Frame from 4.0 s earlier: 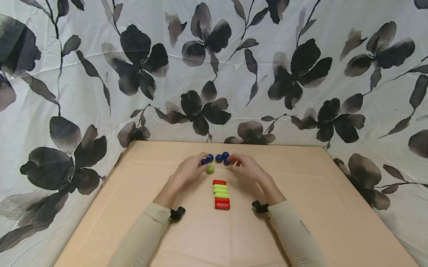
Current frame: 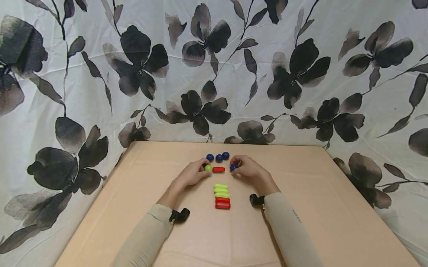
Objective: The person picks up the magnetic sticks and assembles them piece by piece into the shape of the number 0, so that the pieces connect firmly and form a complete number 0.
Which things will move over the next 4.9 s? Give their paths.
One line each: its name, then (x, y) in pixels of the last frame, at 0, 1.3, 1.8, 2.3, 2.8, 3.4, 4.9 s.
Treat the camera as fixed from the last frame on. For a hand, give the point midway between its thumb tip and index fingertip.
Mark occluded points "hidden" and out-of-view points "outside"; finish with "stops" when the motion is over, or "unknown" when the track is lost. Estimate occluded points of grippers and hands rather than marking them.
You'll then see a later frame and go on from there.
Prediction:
lime green magnetic stick: (221, 186) (221, 186) (222, 187) (221, 185) (219, 185) hidden (212, 172)
left hand: (210, 170) (209, 166) (220, 184) (221, 186) (219, 188) (219, 175) (216, 175)

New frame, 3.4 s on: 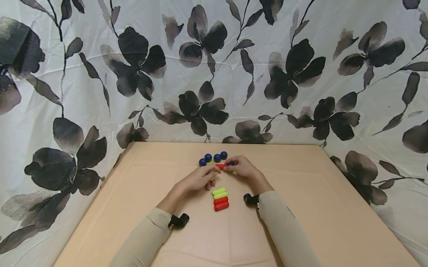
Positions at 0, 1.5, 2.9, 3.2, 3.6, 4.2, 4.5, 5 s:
lime green magnetic stick: (219, 191) (219, 191) (219, 191) (219, 191) (218, 191) (218, 185) (219, 178) (228, 170)
left hand: (217, 175) (214, 174) (210, 164) stops
right hand: (222, 167) (221, 167) (221, 171) (218, 181) (215, 191) (214, 188) (217, 182) (225, 169)

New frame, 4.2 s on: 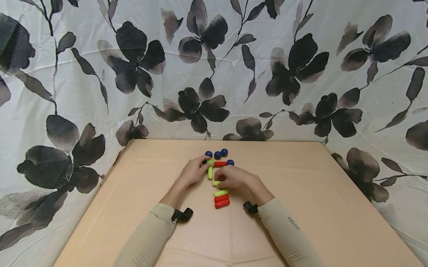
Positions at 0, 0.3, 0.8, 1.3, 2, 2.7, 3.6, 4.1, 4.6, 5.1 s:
blue magnetic ball: (204, 162) (204, 162) (204, 162) (204, 162) (204, 162) (204, 162) (204, 162) (202, 160) (201, 159) (204, 173)
lime green magnetic stick: (218, 183) (220, 177) (229, 168) (231, 170) (232, 175) stops
left hand: (210, 162) (210, 162) (209, 164) (209, 164) (209, 163) (210, 161) (200, 152) (201, 160) (200, 160) (204, 175)
right hand: (214, 187) (217, 180) (225, 167) (226, 169) (226, 175) (231, 168) (225, 162) stops

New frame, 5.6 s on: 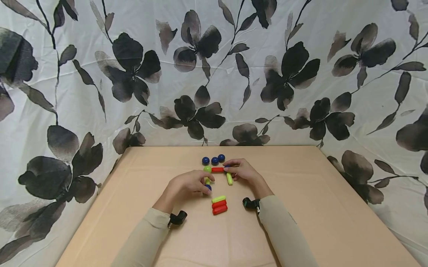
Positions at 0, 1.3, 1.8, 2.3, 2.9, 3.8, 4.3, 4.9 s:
left hand: (211, 189) (210, 187) (207, 171) (205, 168) stops
right hand: (222, 168) (222, 167) (222, 168) (221, 167) (225, 161) (221, 154) stops

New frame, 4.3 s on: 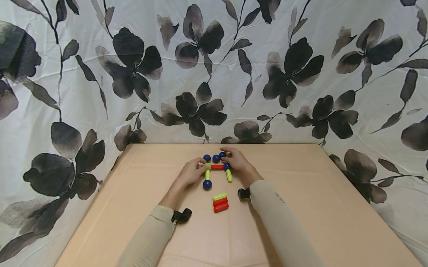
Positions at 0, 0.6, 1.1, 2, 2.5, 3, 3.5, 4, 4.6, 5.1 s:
blue magnetic ball: (223, 155) (227, 153) (227, 147) (231, 173) (231, 182) (231, 184) (229, 184) stops
right hand: (220, 154) (222, 153) (222, 148) (227, 175) (225, 185) (224, 187) (224, 186) (223, 187) (224, 187) (219, 187)

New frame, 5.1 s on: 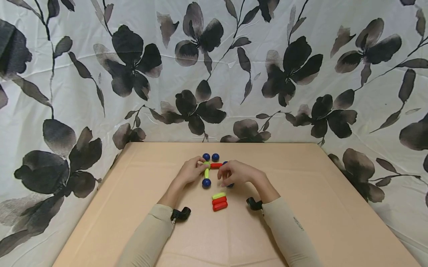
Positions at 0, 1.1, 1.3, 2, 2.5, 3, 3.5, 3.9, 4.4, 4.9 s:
lime green magnetic stick: (219, 196) (214, 188) (216, 179) (224, 179) (230, 178) (235, 188) (235, 193) stops
right hand: (219, 184) (213, 191) (214, 181) (218, 171) (223, 176) (227, 188) (227, 194) (226, 195) (226, 185) (223, 172)

